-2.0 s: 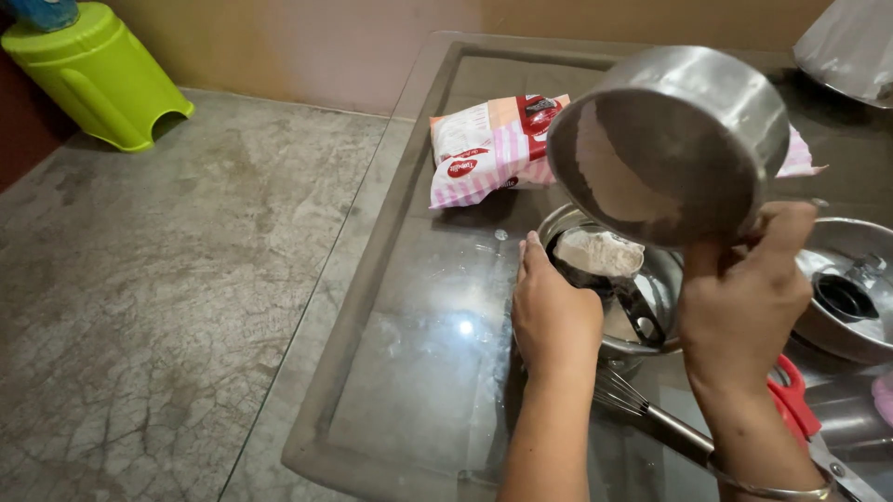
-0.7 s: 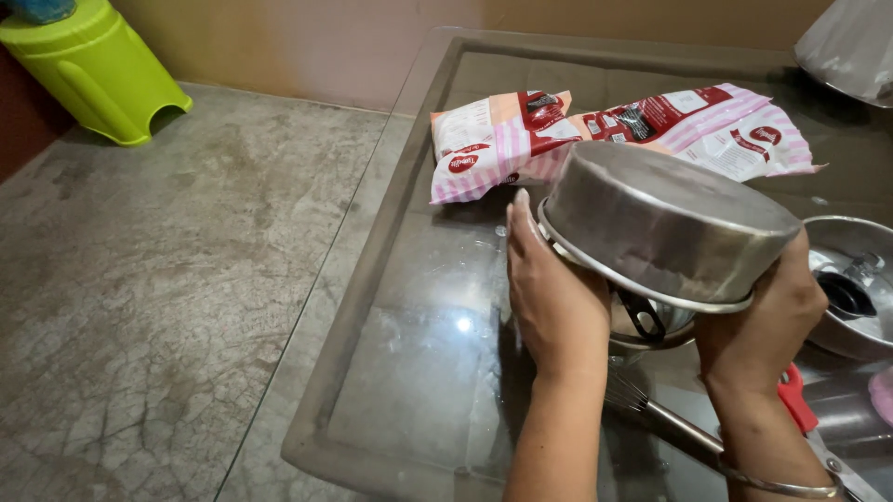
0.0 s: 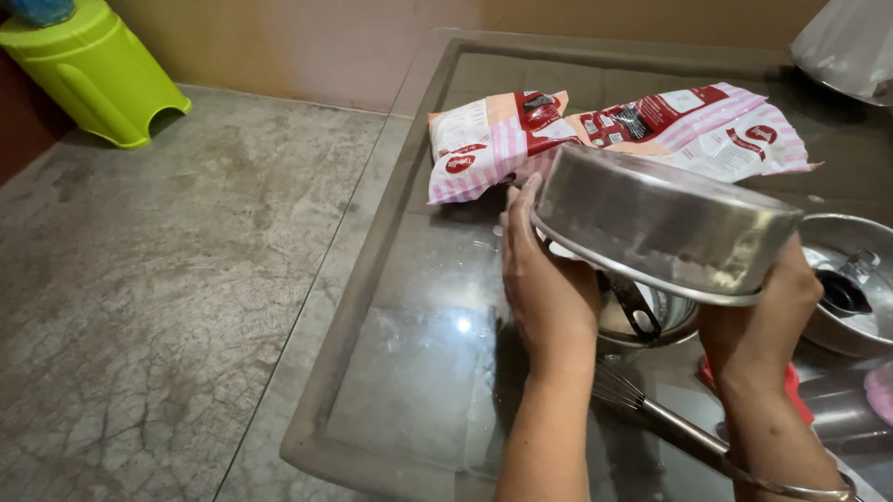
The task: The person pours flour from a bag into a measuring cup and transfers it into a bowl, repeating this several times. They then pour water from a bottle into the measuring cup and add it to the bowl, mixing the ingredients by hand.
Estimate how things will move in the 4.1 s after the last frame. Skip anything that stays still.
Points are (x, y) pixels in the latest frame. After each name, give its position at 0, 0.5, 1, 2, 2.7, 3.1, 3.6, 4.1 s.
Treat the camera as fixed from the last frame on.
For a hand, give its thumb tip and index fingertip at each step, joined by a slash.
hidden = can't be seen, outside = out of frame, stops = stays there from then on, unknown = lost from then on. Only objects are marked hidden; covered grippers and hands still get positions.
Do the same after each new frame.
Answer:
round steel tin: (659, 223) (754, 150) (809, 188) (759, 218) (721, 238) (708, 246) (693, 229) (693, 229)
large black measuring cup: (601, 253) (601, 253) (601, 253) (601, 253) (601, 253) (601, 253) (601, 253) (557, 259)
left hand: (580, 230)/(531, 164) (569, 249)/(530, 166) (585, 262)/(570, 193) (576, 248)/(551, 211) (561, 238)/(543, 217) (548, 213)/(530, 211) (484, 241)/(482, 224) (523, 262)/(498, 252)
right hand: (696, 239)/(737, 233) (756, 243)/(795, 225) (776, 260)/(781, 270) (757, 267)/(742, 271) (738, 279)/(724, 286) (727, 287)/(714, 292) (618, 261)/(645, 252) (580, 294)/(608, 262)

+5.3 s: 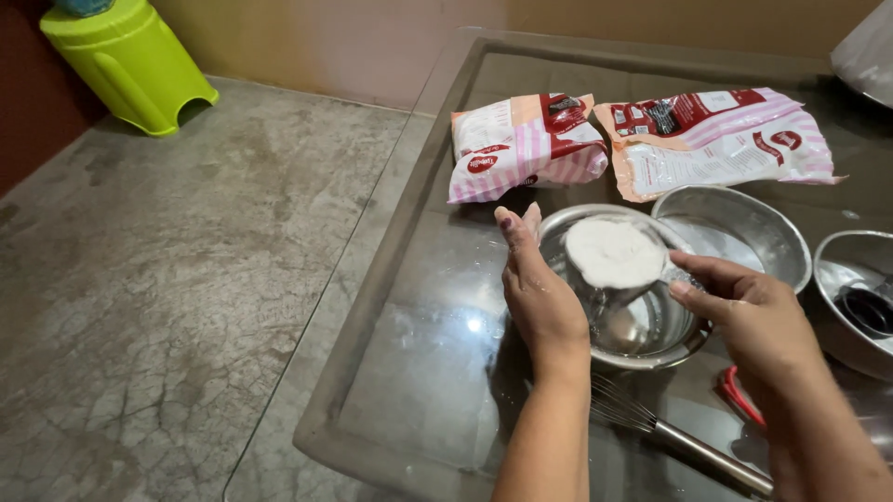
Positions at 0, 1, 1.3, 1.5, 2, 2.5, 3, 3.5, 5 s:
large black measuring cup: (614, 257) (651, 221) (643, 226) (646, 214) (625, 227) (638, 221) (633, 229) (630, 230) (640, 234)
left hand: (501, 221)/(530, 205) (480, 226)/(525, 200) (482, 224)/(527, 201) (488, 223)/(525, 200) (508, 215)/(548, 197) (690, 231)/(624, 160) (678, 233)/(607, 169) (669, 226)/(588, 160) (630, 216)/(592, 188)
right hand: (670, 292)/(666, 262) (690, 273)/(698, 235) (700, 273)/(692, 257) (706, 269)/(695, 263) (705, 288)/(679, 261) (716, 286)/(686, 260) (717, 291)/(682, 263) (697, 278)/(676, 273) (715, 287)/(690, 264)

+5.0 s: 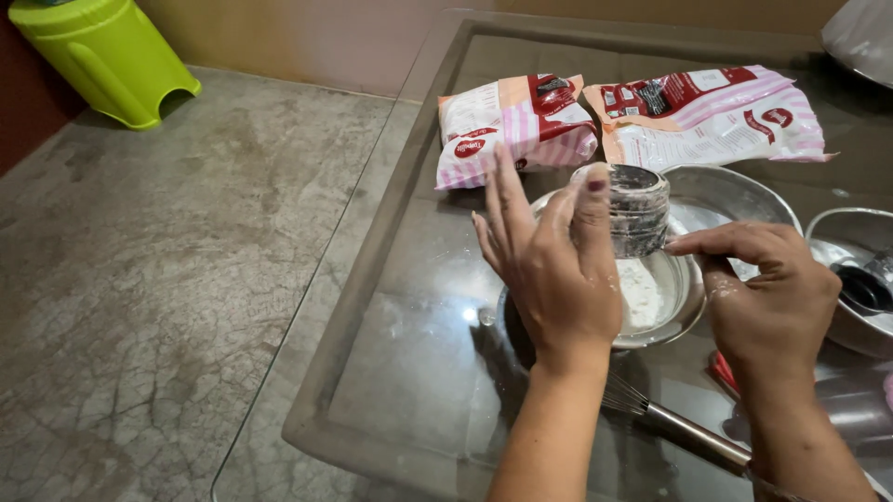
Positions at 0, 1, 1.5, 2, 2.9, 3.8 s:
large black measuring cup: (625, 209) (699, 101) (693, 102) (691, 134) (657, 136) (657, 136)
flat pink striped flour bag: (705, 117) (705, 117) (705, 117) (684, 114) (678, 120) (678, 120)
left hand: (614, 191)/(577, 165) (641, 213)/(625, 144) (657, 214)/(623, 152) (664, 219)/(632, 157) (639, 211)/(637, 205) (608, 214)/(609, 183)
right hand: (704, 265)/(678, 242) (756, 142)/(749, 107) (757, 126)/(744, 110) (740, 136)/(717, 139) (669, 208)/(670, 202) (724, 256)/(734, 249)

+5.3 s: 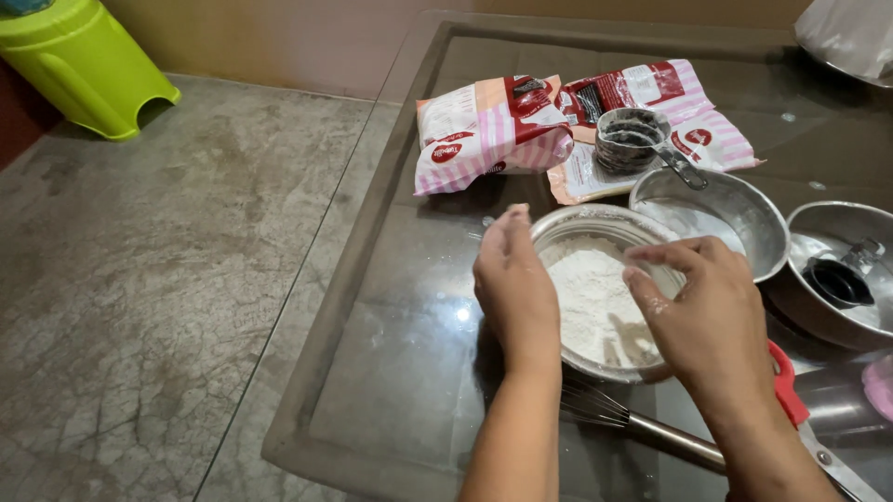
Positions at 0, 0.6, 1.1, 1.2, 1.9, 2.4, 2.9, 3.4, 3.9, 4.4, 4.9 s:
left hand: (524, 221)/(529, 210) (571, 235)/(589, 197) (591, 221)/(597, 219) (596, 224)/(597, 228) (611, 230)/(606, 227) (643, 245)/(625, 192) (637, 255)/(625, 177) (586, 249)/(578, 215) (562, 248)/(550, 218) (503, 245)/(498, 211) (494, 248)/(485, 209)
right hand: (630, 277)/(639, 257) (635, 265)/(641, 241) (626, 266)/(627, 241) (622, 254)/(629, 236) (637, 271)/(634, 230) (640, 264)/(635, 200) (628, 270)/(635, 186) (603, 278)/(608, 217) (590, 281)/(593, 234) (517, 227)/(543, 190) (497, 213)/(510, 162)

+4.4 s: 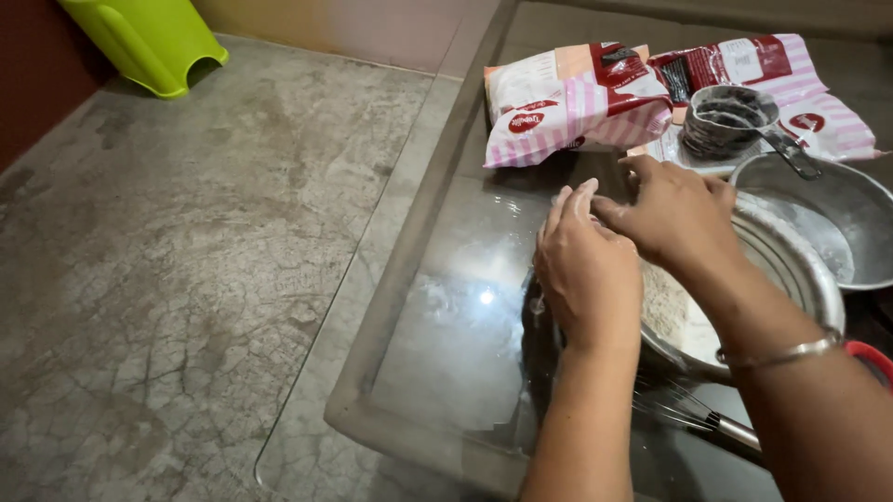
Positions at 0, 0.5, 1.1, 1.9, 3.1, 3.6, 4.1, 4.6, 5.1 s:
full pink striped flour bag: (575, 102) (575, 102) (569, 94) (576, 125) (611, 140) stops
left hand: (592, 220)/(588, 184) (582, 223)/(573, 180) (588, 222)/(558, 177) (597, 216)/(573, 168) (679, 216)/(640, 197) (838, 267)/(849, 225) outside outside outside
right hand: (597, 203)/(628, 165) (572, 188)/(591, 133) (560, 163)/(582, 86) (643, 142)/(627, 145) (783, 275)/(807, 235) (878, 293)/outside outside (880, 302)/outside (887, 308)/outside

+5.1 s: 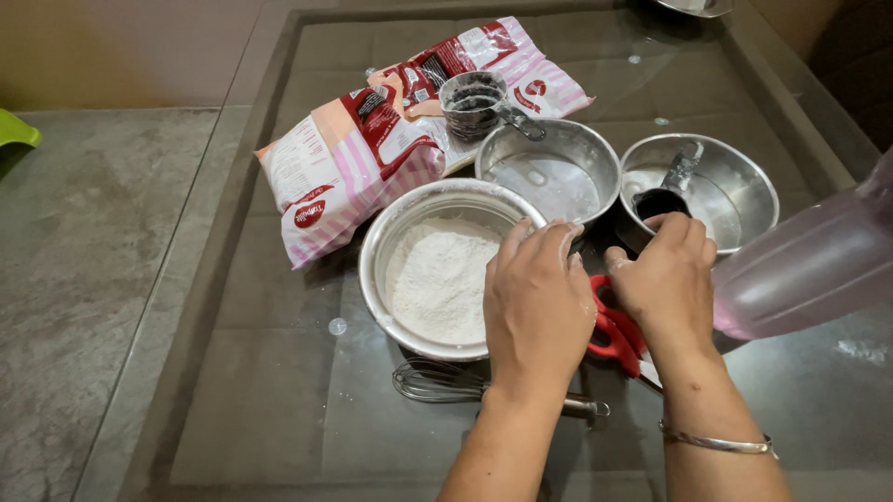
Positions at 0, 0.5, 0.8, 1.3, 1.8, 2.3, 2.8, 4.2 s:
small black measuring cup: (660, 208) (661, 210) (649, 211) (659, 211) (658, 211) (685, 187) (608, 200) (542, 157)
left hand: (576, 258)/(572, 227) (571, 254)/(568, 229) (551, 242)/(551, 218) (541, 242)/(541, 215) (544, 242)/(544, 220) (539, 238)/(541, 215) (509, 232)/(476, 149) (533, 225)/(527, 201)
right hand: (611, 254)/(657, 224) (615, 254)/(670, 201) (606, 215)/(637, 176) (620, 235)/(670, 205) (604, 247)/(658, 225) (619, 228)/(713, 193) (585, 224)/(625, 166) (559, 202)/(593, 180)

